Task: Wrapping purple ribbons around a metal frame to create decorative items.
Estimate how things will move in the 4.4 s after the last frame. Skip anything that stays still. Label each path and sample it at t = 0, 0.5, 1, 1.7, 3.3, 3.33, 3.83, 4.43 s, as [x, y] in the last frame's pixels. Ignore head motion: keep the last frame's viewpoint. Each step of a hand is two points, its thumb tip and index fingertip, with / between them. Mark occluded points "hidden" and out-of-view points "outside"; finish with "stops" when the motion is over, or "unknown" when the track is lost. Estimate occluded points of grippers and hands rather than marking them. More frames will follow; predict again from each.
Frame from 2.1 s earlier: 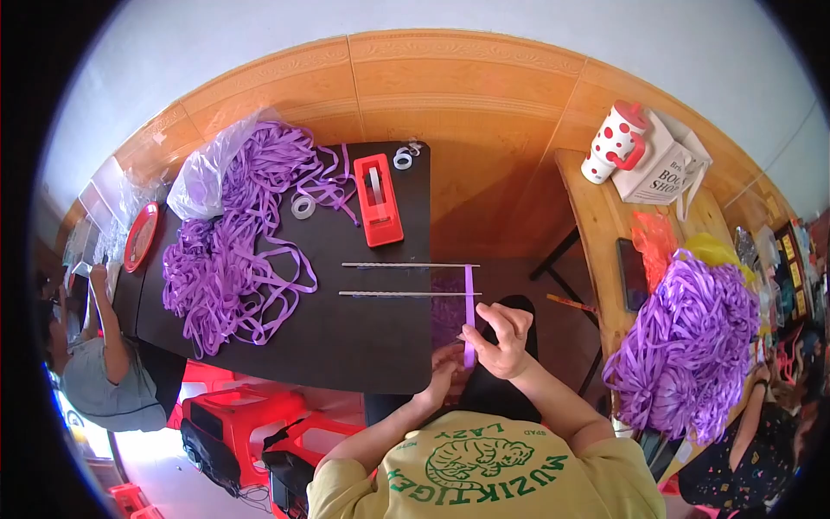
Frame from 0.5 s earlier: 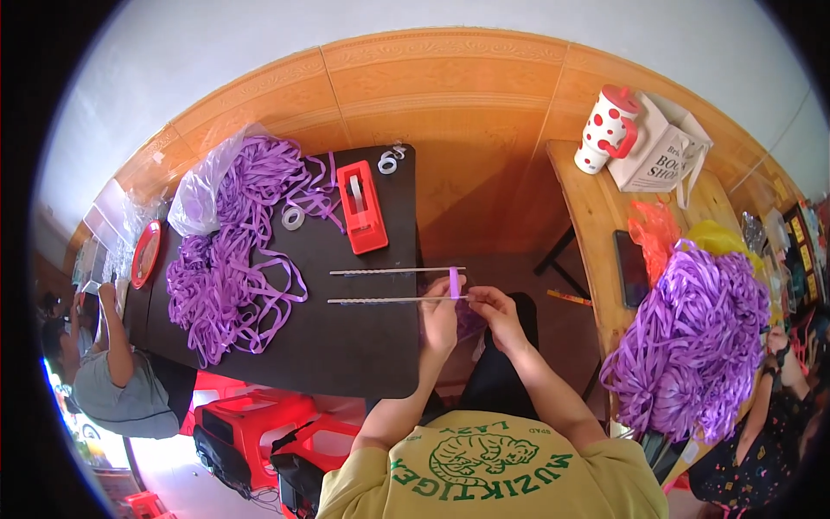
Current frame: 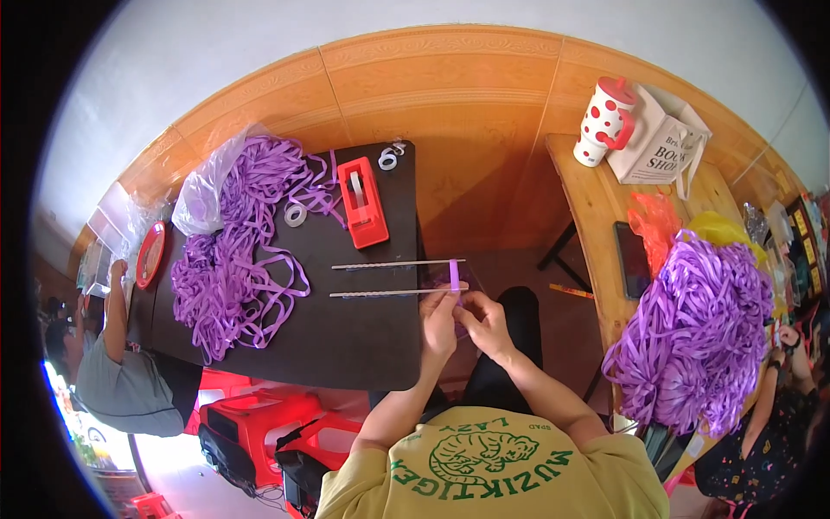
purple ribbon loop: [454, 279] [455, 279] [454, 284] [457, 283] [459, 300] [460, 300] [457, 281] [455, 285]
small piece of clear tape: hidden hidden hidden hidden [386, 231] [387, 231] [437, 236] [451, 261]
left hand: [454, 292]/[462, 286] [456, 296]/[464, 287] [437, 288]/[461, 291] [433, 280]/[465, 286] [444, 286]/[465, 285] [444, 286]/[465, 286] [438, 281]/[462, 286] [434, 275]/[456, 282]
right hand: [456, 311]/[458, 304] [461, 311]/[454, 314] [459, 309]/[453, 315] [421, 219]/[416, 223] [384, 232]/[391, 233] [385, 232]/[391, 233] [446, 241]/[452, 244] [460, 272]/[460, 276]

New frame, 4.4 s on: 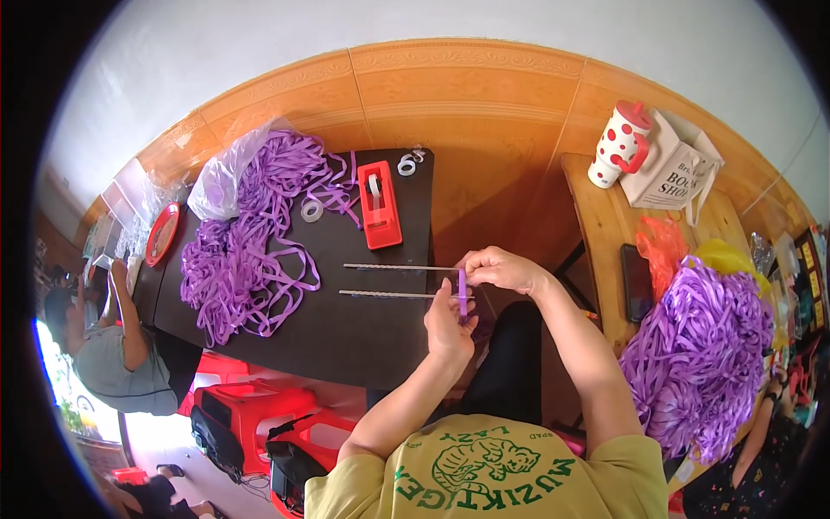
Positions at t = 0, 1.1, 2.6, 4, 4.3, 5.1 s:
left hand: [443, 282]/[463, 291] [456, 280]/[455, 286] [453, 292]/[458, 291] [464, 291]/[464, 287] stops
right hand: [469, 281]/[469, 285] [470, 280]/[470, 285] [460, 287]/[454, 287] [479, 278]/[464, 280] [464, 268]/[450, 269] [455, 283]/[454, 284]

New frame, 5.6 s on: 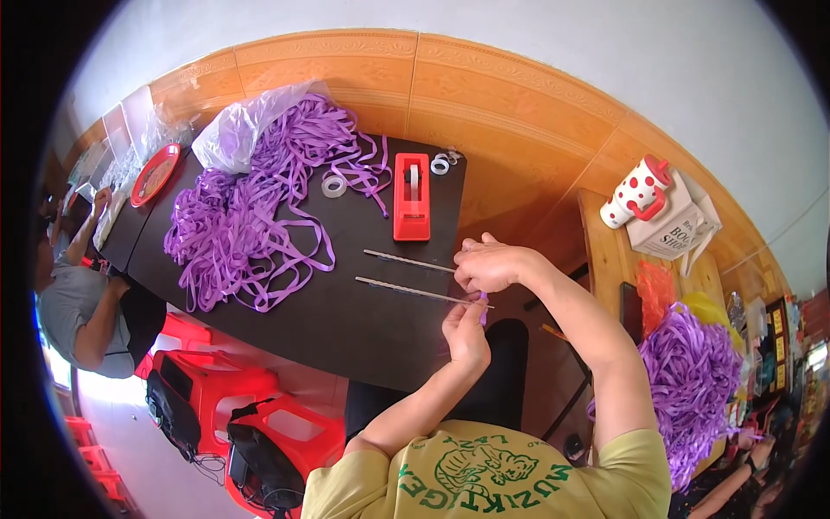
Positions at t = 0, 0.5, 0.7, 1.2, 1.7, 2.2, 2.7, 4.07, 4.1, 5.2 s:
right hand: [476, 290]/[480, 292] [479, 290]/[482, 292] [484, 291]/[486, 293] [495, 294]/[494, 296] [484, 292]/[481, 294] [480, 288]/[461, 292] [482, 282]/[483, 276] [517, 272]/[512, 264] [506, 276]/[501, 269] [532, 320]/[529, 318]

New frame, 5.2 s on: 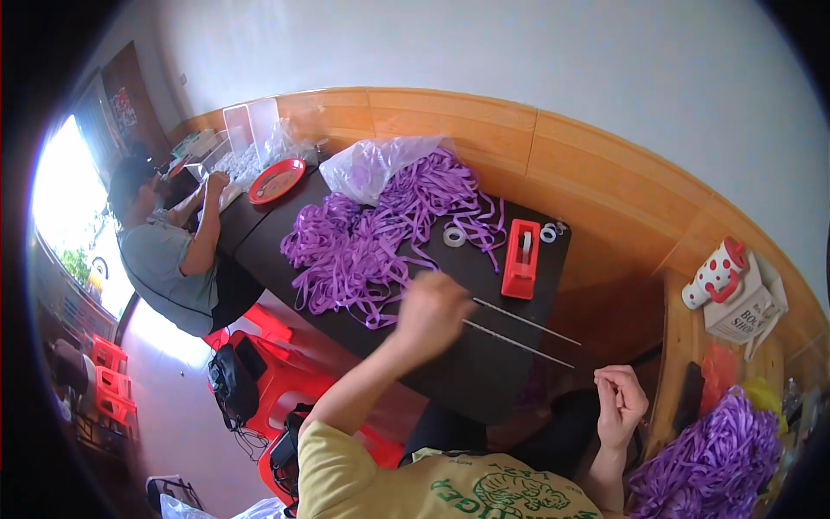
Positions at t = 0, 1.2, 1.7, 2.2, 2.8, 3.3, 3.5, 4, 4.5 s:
purple ribbon loop: hidden [562, 330] [556, 352] [651, 379] [583, 406] [587, 388] [591, 391] [591, 395] [589, 388]
left hand: [469, 315]/[462, 305] [507, 333]/[516, 327] [501, 338]/[510, 325] [413, 316]/[415, 310] [579, 398]/[579, 400] [581, 404]/[592, 380] [588, 398]/[593, 382] [579, 397]/[584, 394] [579, 393]/[584, 390]
right hand: [602, 379]/[600, 377] [638, 343]/[639, 335] [651, 374]/[652, 369] [657, 378]/[657, 375] [605, 405]/[606, 402] [603, 388]/[605, 380] [593, 393]/[595, 381] [589, 401]/[593, 388] [604, 387]/[607, 380]

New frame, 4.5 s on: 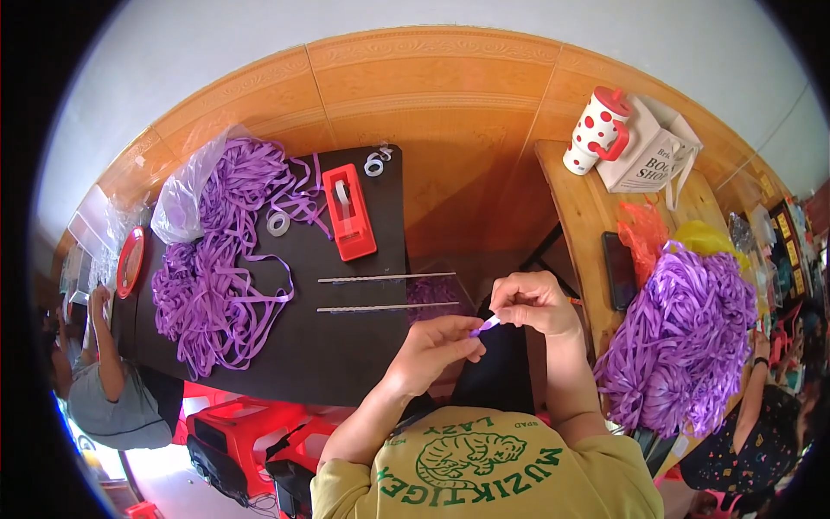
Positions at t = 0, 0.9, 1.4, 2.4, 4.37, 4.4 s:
purple ribbon loop: [484, 327] [457, 308] [450, 286] [452, 286] [460, 350] [460, 348]
left hand: [474, 338]/[480, 329] [410, 324]/[424, 311] [341, 285]/[359, 268] [359, 291]/[375, 282] [453, 362]/[450, 355] [452, 360]/[451, 354]
right hand: [500, 320]/[501, 311] [489, 307]/[488, 305] [545, 310]/[534, 315] [544, 296]/[541, 285] [464, 349]/[469, 344] [465, 349]/[468, 343]

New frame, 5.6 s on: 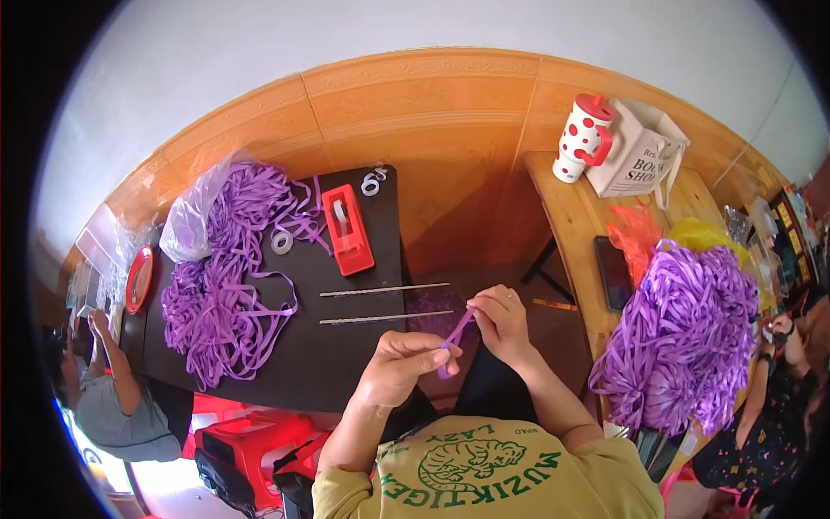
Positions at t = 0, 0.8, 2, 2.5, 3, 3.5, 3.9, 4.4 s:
purple ribbon loop: [455, 336] [453, 304] [439, 301] [438, 305] [440, 314] stops
left hand: [446, 354]/[456, 350] [464, 320]/[466, 317] [446, 327]/[445, 323] [444, 334]/[442, 331] [447, 357]/[444, 356] [449, 361]/[444, 359] [444, 356]/[438, 353] [444, 357]/[439, 355]
right hand: [476, 309]/[475, 304] [432, 276]/[429, 273] [441, 315]/[436, 312] [446, 352]/[444, 352] [446, 339]/[447, 339] [446, 349]/[444, 349] stops

